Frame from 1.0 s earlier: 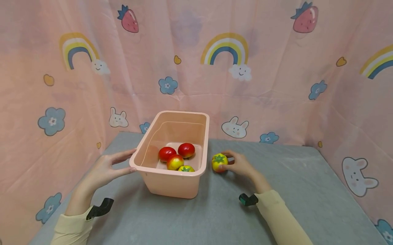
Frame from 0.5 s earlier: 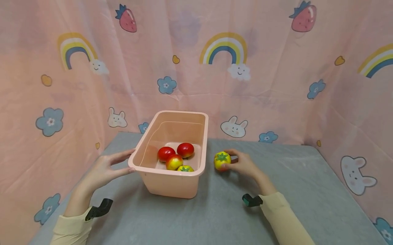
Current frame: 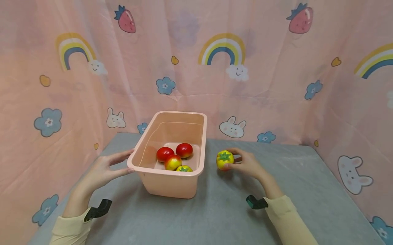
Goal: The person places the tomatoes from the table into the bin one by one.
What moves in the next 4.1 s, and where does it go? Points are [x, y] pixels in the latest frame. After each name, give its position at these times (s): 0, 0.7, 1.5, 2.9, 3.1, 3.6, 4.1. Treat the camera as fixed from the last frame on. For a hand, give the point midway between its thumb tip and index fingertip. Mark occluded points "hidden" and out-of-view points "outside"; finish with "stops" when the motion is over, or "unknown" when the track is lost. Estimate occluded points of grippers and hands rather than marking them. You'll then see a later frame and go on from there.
yellow-red tomato with green stem: [225, 160] [228, 158] [227, 152] [209, 138] [205, 136] [188, 145] [181, 160]
right hand: [230, 157] [233, 156] [232, 150] [215, 137] [211, 135] [202, 132] [210, 136]

